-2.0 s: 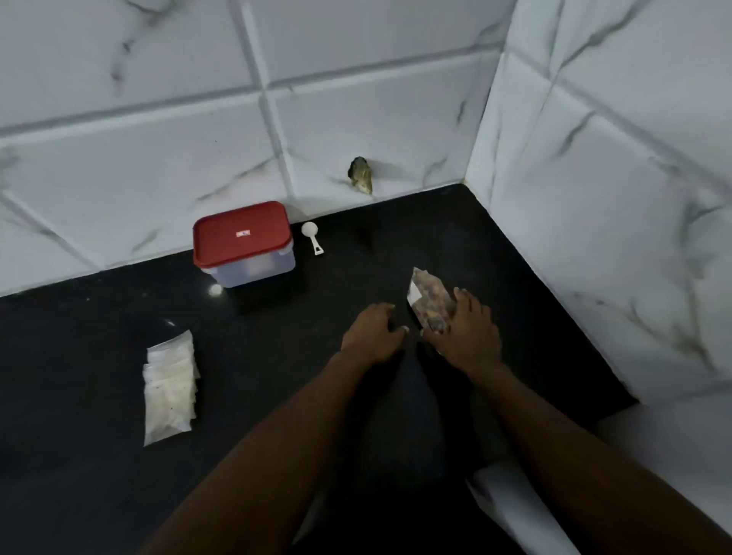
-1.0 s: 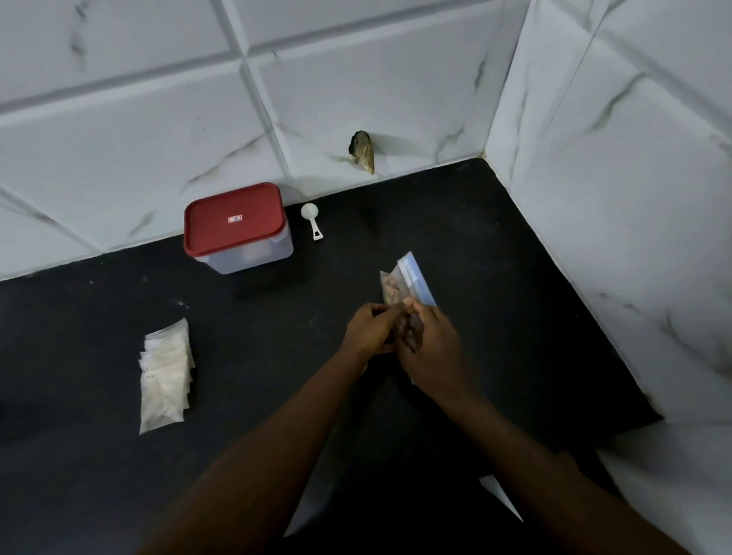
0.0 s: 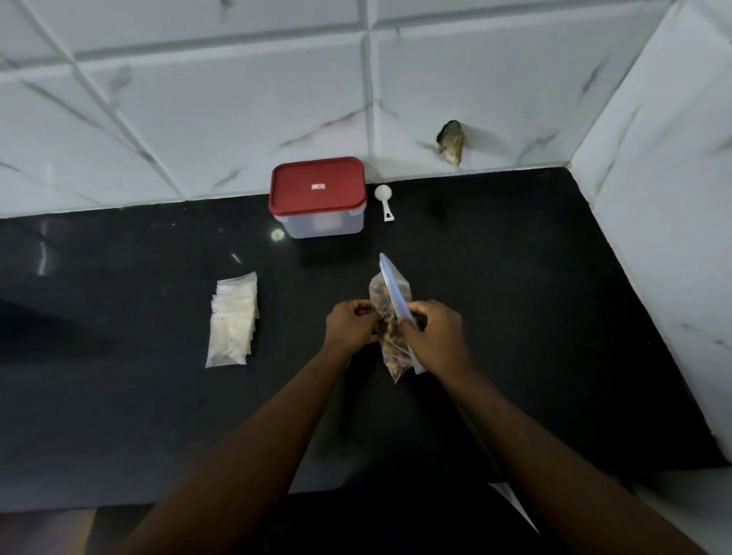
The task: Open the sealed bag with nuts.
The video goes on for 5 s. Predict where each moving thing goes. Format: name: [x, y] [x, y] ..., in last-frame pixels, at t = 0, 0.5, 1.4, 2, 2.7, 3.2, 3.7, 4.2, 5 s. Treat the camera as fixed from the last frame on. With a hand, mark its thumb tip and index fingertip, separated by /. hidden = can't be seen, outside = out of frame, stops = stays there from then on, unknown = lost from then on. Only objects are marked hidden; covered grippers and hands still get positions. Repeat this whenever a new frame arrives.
zip bag of nuts with blue seal: [395, 317] [328, 318] [330, 322] [334, 318] [330, 321] [335, 314] [341, 310] [340, 312] [357, 320]
left hand: [378, 316]/[382, 309] [314, 316]/[319, 313] [327, 296]/[333, 293] [334, 281]/[336, 269] [331, 281]/[335, 277] [313, 289]/[317, 283] [292, 282]/[296, 291] [288, 288]/[303, 285] [305, 309]/[316, 306]
right hand: [402, 318]/[405, 306] [332, 319]/[334, 308] [334, 306]/[333, 290] [344, 289]/[344, 271] [336, 292]/[342, 276] [362, 285]/[357, 277] [380, 271]/[377, 274] [387, 281]/[373, 282] [390, 289]/[385, 294]

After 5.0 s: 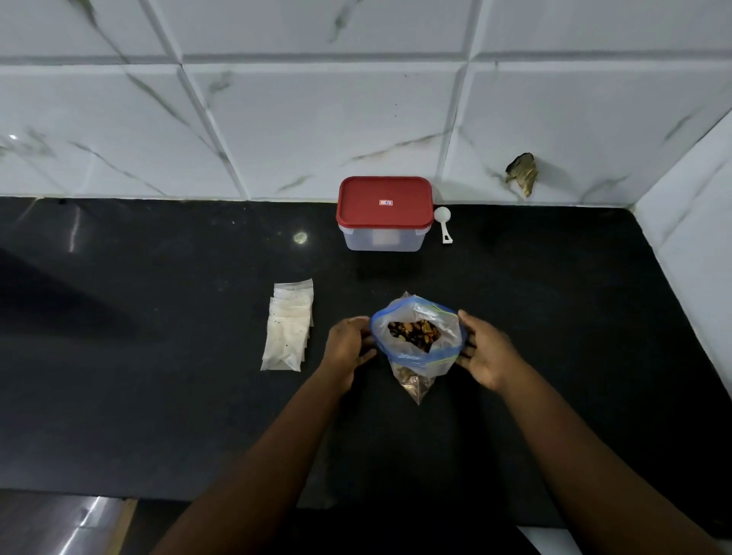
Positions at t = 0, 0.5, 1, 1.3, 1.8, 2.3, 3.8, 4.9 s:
left hand: [367, 324]/[377, 321] [394, 311]/[395, 304] [390, 296]/[396, 304] [389, 301]/[396, 309] [385, 312]/[375, 331] [380, 319]/[393, 320] [391, 300]/[405, 306] [400, 346]/[406, 346]
right hand: [454, 314]/[446, 317] [444, 310]/[440, 304] [442, 300]/[435, 306] [438, 306]/[428, 306] [449, 313]/[464, 339] [464, 331]/[451, 328] [443, 302]/[432, 311] [457, 345]/[451, 345]

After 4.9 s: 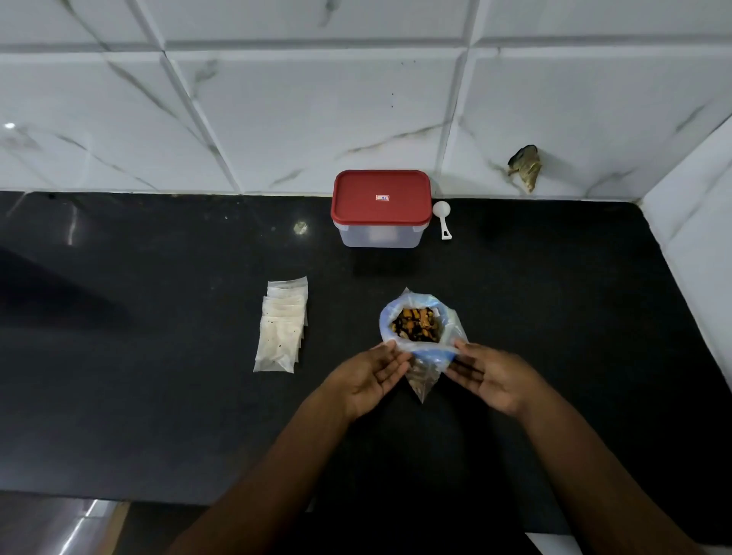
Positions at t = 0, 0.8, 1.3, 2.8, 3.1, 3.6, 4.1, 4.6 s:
zip bag of nuts with blue seal: [421, 336] [419, 339] [424, 336] [423, 345] [436, 342] [528, 336] [574, 330] [592, 322]
left hand: [396, 348]/[402, 347] [380, 333]/[370, 323] [390, 303]/[402, 305] [383, 315]/[405, 322] [375, 305]/[414, 320] [459, 286]/[498, 310] [506, 278]/[542, 305] [520, 271]/[553, 298]
right hand: [454, 348]/[448, 347] [461, 331]/[462, 321] [446, 304]/[435, 310] [455, 321]/[438, 325] [465, 315]/[444, 325] [566, 317]/[538, 323] [649, 306]/[585, 320] [668, 291]/[599, 309]

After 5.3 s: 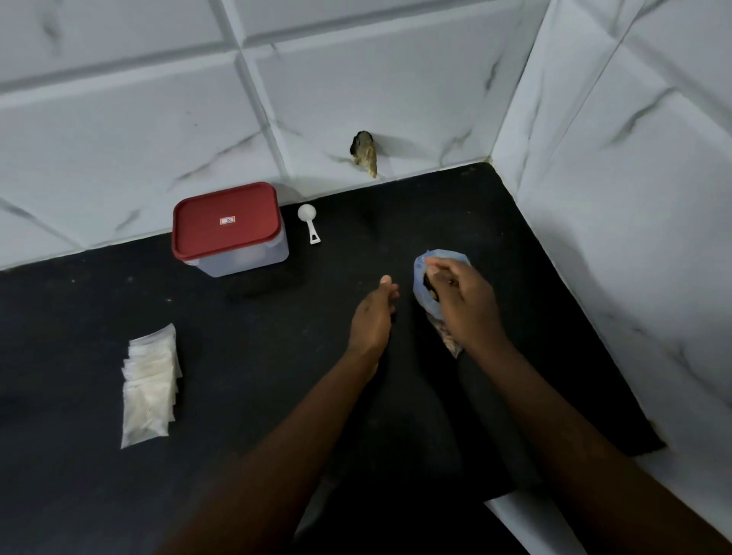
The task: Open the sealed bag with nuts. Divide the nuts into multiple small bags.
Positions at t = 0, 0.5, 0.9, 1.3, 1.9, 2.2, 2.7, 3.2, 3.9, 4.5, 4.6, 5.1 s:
small clear plastic pouch: [146, 412] [146, 412] [146, 412] [149, 388] [159, 389] [157, 392] [194, 381] [248, 370] [302, 349] [315, 339] [320, 340] [330, 319]
left hand: [387, 278]/[398, 286] [324, 339]/[320, 328] [244, 368]/[238, 356] [182, 391]/[128, 381] [176, 399]/[116, 389] [170, 403]/[112, 388] [211, 402]/[171, 358] [274, 388]/[255, 340] [325, 359]/[311, 329] [344, 347]/[325, 322] [345, 346]/[329, 324] [347, 331]/[331, 301]
right hand: [436, 272]/[429, 265] [336, 328]/[333, 308] [254, 360]/[250, 340] [200, 377]/[198, 360] [188, 377]/[187, 361] [186, 375]/[186, 357] [200, 363]/[198, 354] [241, 366]/[251, 345] [288, 360]/[293, 356] [325, 338]/[332, 323] [331, 341]/[335, 321] [333, 307]/[342, 291]

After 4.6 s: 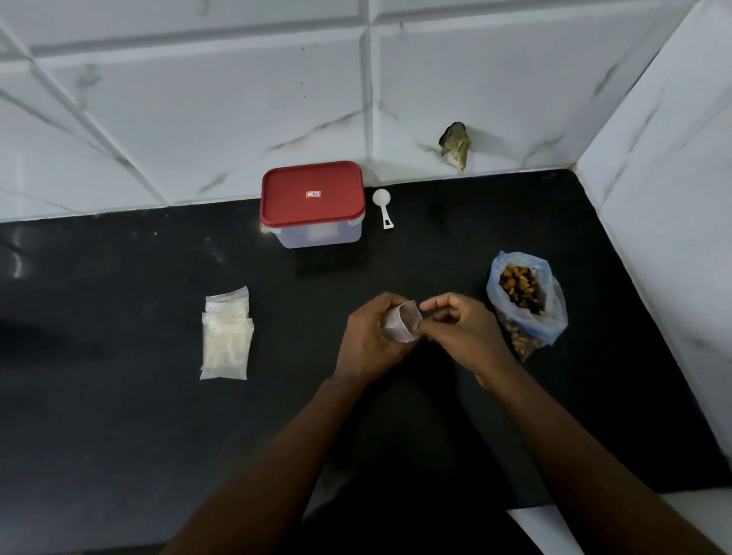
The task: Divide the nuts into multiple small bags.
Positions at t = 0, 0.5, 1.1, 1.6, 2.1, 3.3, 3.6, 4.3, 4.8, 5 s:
small clear plastic pouch: [401, 322] [412, 301] [393, 278] [388, 263] [403, 266] [507, 322] [509, 322] [508, 321] [508, 317] [503, 310]
white measuring spoon: [383, 206] [383, 206] [383, 206] [383, 204] [414, 219] [549, 291] [551, 296] [539, 294] stops
left hand: [428, 331]/[413, 307] [430, 318]/[415, 286] [408, 293]/[392, 266] [403, 279]/[386, 253] [419, 282]/[401, 251] [519, 342]/[501, 303] [521, 342]/[504, 304] [516, 342]/[505, 307] [516, 337]/[505, 300] [513, 329]/[498, 293]
right hand: [415, 324]/[420, 306] [420, 292]/[429, 277] [390, 229]/[396, 221] [382, 224]/[391, 218] [429, 226]/[426, 233] [563, 305]/[565, 307] [559, 304]/[559, 301] [557, 299]/[553, 300] [560, 307]/[556, 307] [560, 305]/[554, 305]

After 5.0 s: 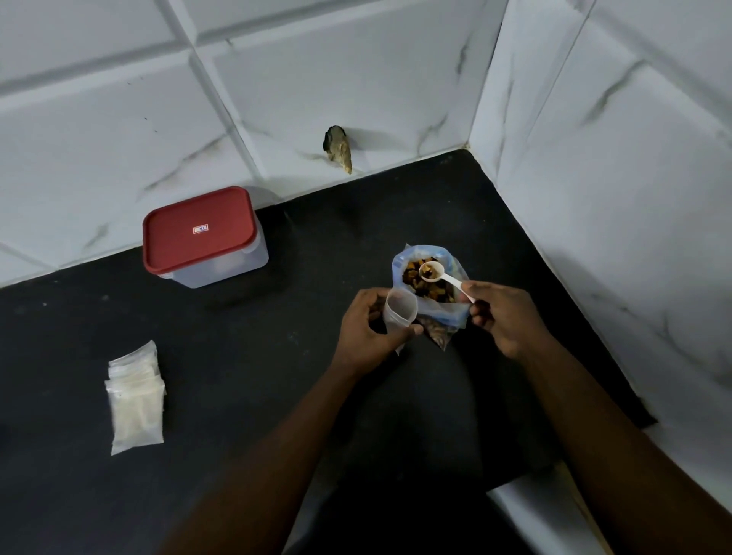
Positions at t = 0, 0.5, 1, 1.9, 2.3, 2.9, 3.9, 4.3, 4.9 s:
small clear plastic pouch: [399, 311] [395, 295] [384, 298] [386, 305] stops
white measuring spoon: [443, 277] [433, 266] [404, 302] [438, 275] [435, 282] [431, 285] [418, 279] [404, 299] [446, 272]
left hand: [418, 326]/[399, 293] [413, 310]/[397, 276] [410, 312]/[400, 285] [404, 321]/[394, 292] [405, 323]/[394, 294] [404, 324]/[395, 295] [409, 316]/[397, 288] stops
right hand: [463, 289]/[459, 290] [463, 271]/[455, 274] [437, 313]/[428, 299] [447, 287]/[445, 277] [441, 289]/[439, 283] [444, 280]/[443, 283] [448, 282]/[438, 281] [435, 312]/[425, 300] [463, 282]/[462, 274]

